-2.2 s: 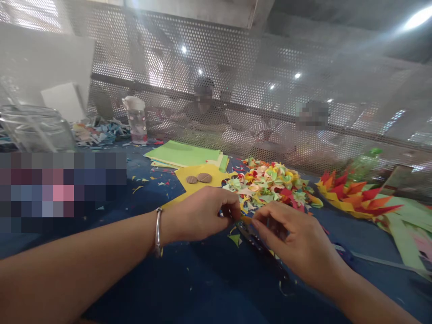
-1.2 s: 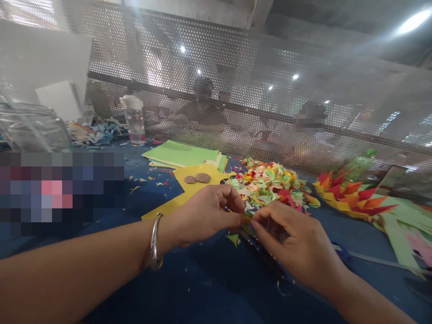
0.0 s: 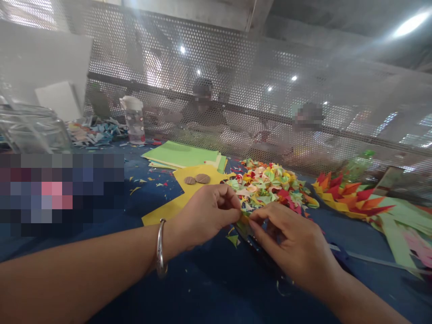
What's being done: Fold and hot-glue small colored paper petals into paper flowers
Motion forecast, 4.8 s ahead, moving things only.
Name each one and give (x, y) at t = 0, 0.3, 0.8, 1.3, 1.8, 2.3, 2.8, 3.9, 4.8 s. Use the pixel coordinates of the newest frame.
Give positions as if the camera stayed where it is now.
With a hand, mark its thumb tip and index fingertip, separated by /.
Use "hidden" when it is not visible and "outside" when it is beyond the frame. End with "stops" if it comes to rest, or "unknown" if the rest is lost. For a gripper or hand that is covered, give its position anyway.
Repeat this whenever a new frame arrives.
small green and yellow paper petal piece: (244, 221) (247, 214) (249, 212) (248, 211) (249, 214) (248, 211) (250, 208) (253, 207) (245, 213)
left hand: (241, 216)/(238, 212) (244, 209)/(238, 204) (246, 206)/(235, 201) (247, 205)/(234, 201) (248, 207)/(235, 202) (247, 204)/(233, 202) (244, 204)/(234, 202) (257, 217)/(239, 196) (246, 213)/(234, 201)
right hand: (254, 222)/(252, 226) (256, 219)/(255, 218) (259, 214)/(261, 217) (259, 214)/(259, 216) (259, 219)/(258, 219) (259, 221)/(253, 221) (254, 215)/(256, 214) (256, 212)/(261, 222) (256, 219)/(251, 218)

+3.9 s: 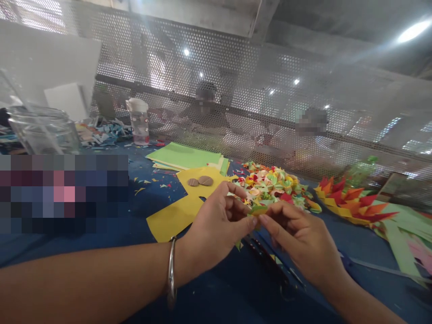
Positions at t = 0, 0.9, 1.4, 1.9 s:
small green and yellow paper petal piece: (258, 211) (250, 216) stops
left hand: (262, 220)/(244, 199) (251, 216)/(238, 205) (248, 218)/(246, 209) (239, 219)/(242, 206)
right hand: (261, 216)/(265, 226) (260, 223)/(256, 222) (259, 229)/(255, 222) (259, 222)/(257, 227)

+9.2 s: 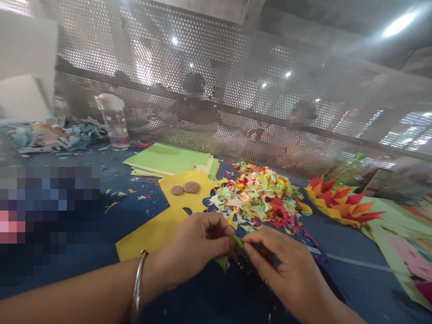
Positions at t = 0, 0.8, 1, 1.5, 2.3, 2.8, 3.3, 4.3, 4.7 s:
small green and yellow paper petal piece: (238, 242) (240, 246) (242, 242) (240, 243) (240, 250) stops
left hand: (240, 246)/(234, 243) (240, 247)/(235, 249) (241, 244)/(238, 243) (243, 231)/(237, 238) (247, 242)/(238, 236) (247, 242)/(239, 239) (248, 246)/(240, 243) (248, 252)/(237, 240) (248, 257)/(237, 234)
right hand: (249, 245)/(244, 253) (251, 253)/(252, 263) (251, 249)/(251, 257) (248, 253)/(246, 257) (242, 261)/(242, 259) (246, 257)/(245, 261) (245, 258)/(243, 263) (245, 257)/(245, 268) (246, 257)/(247, 269)

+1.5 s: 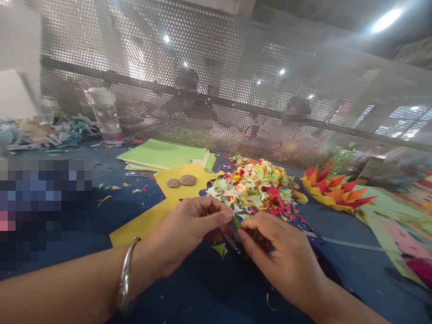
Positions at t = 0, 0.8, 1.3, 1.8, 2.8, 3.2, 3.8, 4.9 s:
small green and yellow paper petal piece: (236, 225) (236, 231) (236, 231) (236, 233) stops
left hand: (238, 212)/(233, 221) (242, 222)/(234, 219) (242, 222)/(235, 221) (244, 225)/(235, 225) (244, 231)/(233, 223) (243, 236)/(233, 217) (243, 234)/(234, 215) (240, 228)/(235, 227)
right hand: (244, 234)/(242, 238) (238, 242)/(238, 240) (242, 237)/(241, 241) (241, 239)/(239, 244) (241, 237)/(242, 248) (242, 238)/(243, 250) (242, 236)/(242, 249) (241, 240)/(242, 252)

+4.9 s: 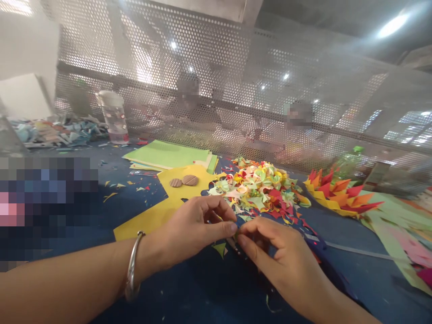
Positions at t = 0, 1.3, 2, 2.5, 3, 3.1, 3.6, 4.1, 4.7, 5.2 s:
left hand: (240, 227)/(235, 226) (239, 218)/(234, 222) (238, 221)/(233, 225) (237, 225)/(235, 227) (239, 227)/(232, 223) (237, 228)/(231, 220) (230, 233)/(233, 216) (229, 235)/(235, 213) (231, 239)/(237, 212) (238, 229)/(235, 206)
right hand: (241, 239)/(242, 251) (243, 235)/(241, 246) (243, 233)/(242, 246) (246, 234)/(245, 243) (245, 236)/(243, 245) (245, 236)/(242, 244) (245, 235)/(244, 246) (241, 239)/(237, 240) (242, 239)/(238, 241) (245, 235)/(241, 236)

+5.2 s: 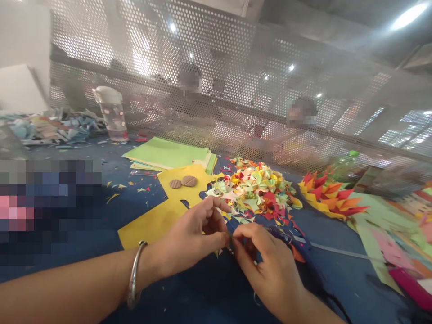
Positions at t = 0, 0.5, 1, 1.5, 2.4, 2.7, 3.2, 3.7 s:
small green and yellow paper petal piece: (229, 239) (228, 236) (228, 240) (227, 235) (222, 220) (221, 219) (222, 223) (224, 227)
blue hot glue gun with orange trigger: (302, 247) (302, 247) (302, 247) (302, 247) (302, 247) (302, 247) (334, 260) (334, 250)
left hand: (231, 238)/(230, 215) (232, 232)/(226, 212) (234, 235)/(229, 219) (231, 230)/(225, 218) (222, 217)/(213, 203) (220, 215)/(212, 202) (226, 218)/(216, 213) (227, 222)/(218, 216)
right hand: (238, 241)/(235, 243) (234, 245)/(228, 243) (236, 249)/(227, 254) (240, 250)/(231, 247) (264, 240)/(261, 240) (311, 272)/(315, 263) (341, 270)/(338, 278) (341, 250)/(327, 254)

